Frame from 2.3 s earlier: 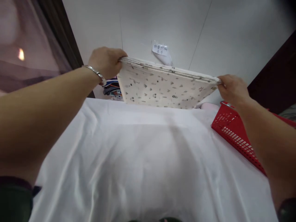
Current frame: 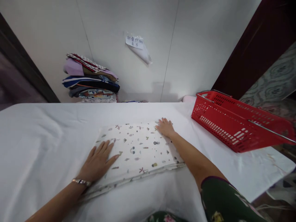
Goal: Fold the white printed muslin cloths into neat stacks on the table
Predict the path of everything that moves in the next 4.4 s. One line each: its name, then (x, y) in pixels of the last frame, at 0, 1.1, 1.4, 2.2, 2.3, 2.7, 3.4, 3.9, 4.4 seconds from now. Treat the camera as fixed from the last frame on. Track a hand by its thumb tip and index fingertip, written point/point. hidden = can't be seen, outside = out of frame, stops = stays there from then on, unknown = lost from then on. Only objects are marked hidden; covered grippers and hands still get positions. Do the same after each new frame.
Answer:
white printed muslin cloth: (136, 150) (136, 150) (136, 150) (136, 150) (136, 150) (136, 150) (139, 161) (141, 160) (136, 154)
left hand: (116, 157)/(113, 142) (120, 130)/(113, 126) (102, 133)/(97, 131) (84, 180)/(82, 174) (80, 183)/(80, 179) (71, 204)/(77, 186) (70, 207)/(78, 183) (77, 198)/(80, 180) (74, 199)/(78, 178)
right hand: (156, 127)/(158, 121) (141, 133)/(143, 126) (141, 146)/(141, 136) (128, 179)/(124, 170) (117, 186)/(113, 181) (86, 201)/(88, 192) (86, 199)/(86, 197) (86, 206)/(80, 203) (142, 185)/(138, 183)

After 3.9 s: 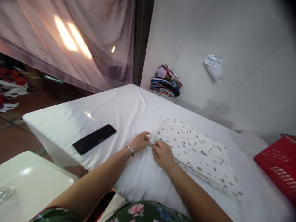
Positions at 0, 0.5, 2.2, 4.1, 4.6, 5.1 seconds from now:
white printed muslin cloth: (194, 150) (188, 145) (183, 143) (184, 153) (185, 152) (182, 146)
left hand: (149, 143)/(151, 135) (148, 142)/(150, 133) (153, 138)/(150, 133) (166, 113)/(161, 116) (165, 114)/(162, 115) (167, 114)/(162, 112)
right hand: (154, 150)/(151, 146) (188, 168)/(182, 164) (234, 188)/(240, 195) (223, 146)/(225, 147) (220, 142)/(221, 143) (217, 140)/(219, 138)

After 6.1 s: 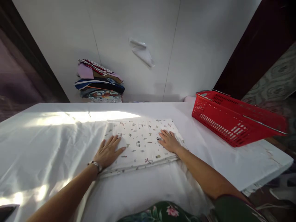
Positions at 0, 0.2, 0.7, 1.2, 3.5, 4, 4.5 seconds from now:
left hand: (122, 149)/(120, 137) (120, 153)/(118, 141) (106, 167)/(106, 155) (108, 173)/(113, 163) (89, 186)/(103, 174) (100, 174)/(103, 169) (103, 171)/(104, 168)
right hand: (159, 141)/(158, 134) (159, 146)/(159, 137) (185, 140)/(183, 137) (186, 144)/(188, 149) unknown

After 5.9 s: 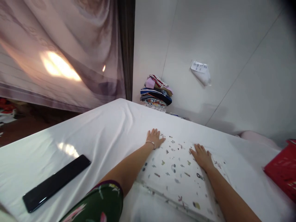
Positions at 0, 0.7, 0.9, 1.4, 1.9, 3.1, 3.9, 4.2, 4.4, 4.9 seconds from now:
white printed muslin cloth: (181, 170) (181, 170) (181, 170) (181, 170) (191, 177) (190, 176) (192, 176) (191, 175) (190, 176) (186, 174)
left hand: (166, 137)/(160, 131) (161, 134)/(157, 129) (153, 158)/(153, 146) (128, 172)/(129, 168) (130, 180)/(132, 179) (134, 179)/(133, 174) (134, 179)/(133, 174) (132, 179)/(132, 175) (131, 180)/(131, 174) (133, 174)/(131, 171)
right hand: (192, 149)/(194, 144) (203, 159)/(203, 152) (207, 182)/(206, 169) (185, 212)/(180, 202) (137, 180)/(136, 174) (137, 182)/(135, 172) (140, 179)/(137, 170) (139, 180)/(134, 174) (136, 182)/(131, 175) (141, 176)/(137, 174)

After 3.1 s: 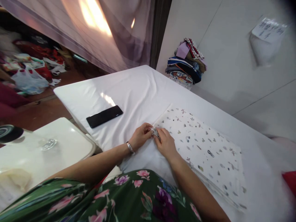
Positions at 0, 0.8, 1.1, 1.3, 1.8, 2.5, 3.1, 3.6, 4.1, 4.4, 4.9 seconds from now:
white printed muslin cloth: (202, 147) (203, 148) (203, 147) (201, 147) (198, 145) (192, 139) (191, 136) (188, 137) stops
left hand: (154, 133)/(153, 129) (153, 133)/(153, 130) (151, 132)/(151, 130) (151, 133)/(151, 129) (153, 129)/(151, 127) (147, 130)/(148, 126) (149, 128)/(148, 123) (149, 127)/(147, 124) unknown
right hand: (156, 136)/(155, 129) (158, 134)/(157, 128) (157, 135)/(154, 130) (155, 135)/(152, 129) (160, 132)/(156, 130) (164, 108)/(169, 104) (156, 131)/(162, 120) (195, 154)/(201, 145) (226, 180)/(233, 175) (237, 189)/(239, 187) (234, 187)/(237, 190)

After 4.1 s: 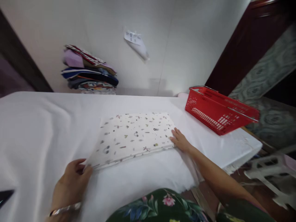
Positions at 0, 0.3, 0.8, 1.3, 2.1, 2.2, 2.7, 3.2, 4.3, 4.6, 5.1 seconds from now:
white printed muslin cloth: (138, 134) (139, 134) (139, 135) (141, 136) (144, 135) (140, 135) (139, 136) (144, 131) (119, 143) (118, 145) (118, 142)
right hand: (172, 137)/(173, 130) (177, 135)/(179, 133) (176, 136)/(178, 136) (178, 140)/(178, 134) (178, 133)/(177, 134) (178, 132)/(176, 133) (176, 127)/(172, 130) (165, 111)/(162, 110) (98, 122)/(102, 114) (106, 121)/(104, 118) (106, 126)/(100, 123)

